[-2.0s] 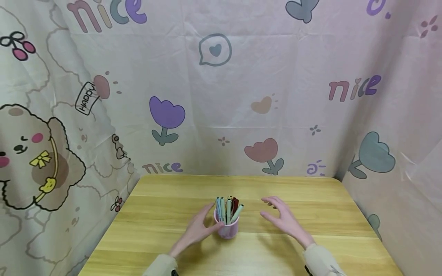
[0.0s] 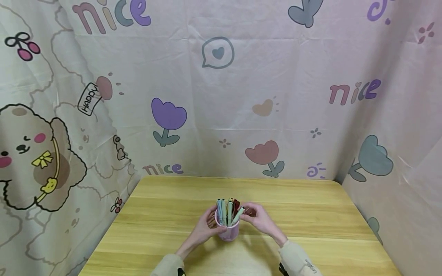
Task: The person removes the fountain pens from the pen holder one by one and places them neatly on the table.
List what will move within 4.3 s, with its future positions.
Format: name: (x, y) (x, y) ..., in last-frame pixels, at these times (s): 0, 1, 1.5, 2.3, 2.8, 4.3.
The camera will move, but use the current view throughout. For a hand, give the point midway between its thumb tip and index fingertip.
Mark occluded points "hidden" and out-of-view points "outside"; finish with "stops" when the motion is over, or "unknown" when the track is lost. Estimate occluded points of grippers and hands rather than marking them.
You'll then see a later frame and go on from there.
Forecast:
pale green fountain pen: (235, 219) (239, 211) (249, 205) (266, 208) (267, 217) (269, 234)
right hand: (234, 216) (241, 209) (252, 202) (262, 197) (261, 206) (265, 221)

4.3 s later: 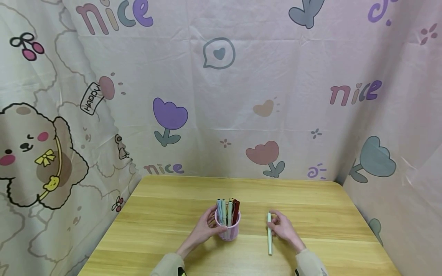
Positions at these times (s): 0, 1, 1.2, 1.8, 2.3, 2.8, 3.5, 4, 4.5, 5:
right hand: (265, 221) (264, 222) (264, 222) (266, 217) (262, 212) (251, 210) (238, 210) (235, 211) stops

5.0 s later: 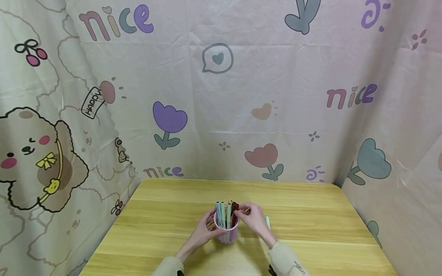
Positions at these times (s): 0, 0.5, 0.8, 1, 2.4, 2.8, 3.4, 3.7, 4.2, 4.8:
dark red fountain pen: (234, 218) (235, 217) (235, 217) (238, 213) (260, 215) (267, 222) (273, 227) (273, 229) (275, 231) (276, 234)
right hand: (232, 214) (233, 213) (235, 209) (237, 206) (255, 203) (261, 209) (267, 215) (268, 216) (268, 219) (270, 222)

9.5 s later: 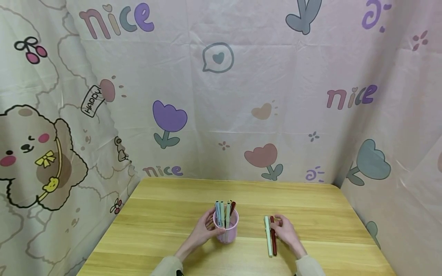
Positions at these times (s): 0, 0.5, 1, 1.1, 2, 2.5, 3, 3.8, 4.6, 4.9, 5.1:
right hand: (270, 223) (267, 218) (260, 215) (257, 215) (237, 210) (232, 209) stops

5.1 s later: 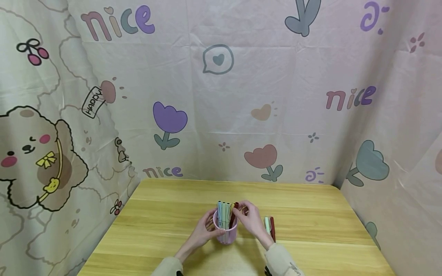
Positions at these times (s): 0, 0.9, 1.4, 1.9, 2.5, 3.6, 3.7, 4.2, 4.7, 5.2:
dark red fountain pen: (232, 217) (239, 209) (243, 204) (251, 203) (270, 211) (281, 226) (281, 227) (282, 231) (283, 233) (282, 235)
right hand: (230, 212) (239, 202) (245, 197) (251, 197) (262, 200) (277, 215) (278, 217) (278, 223) stops

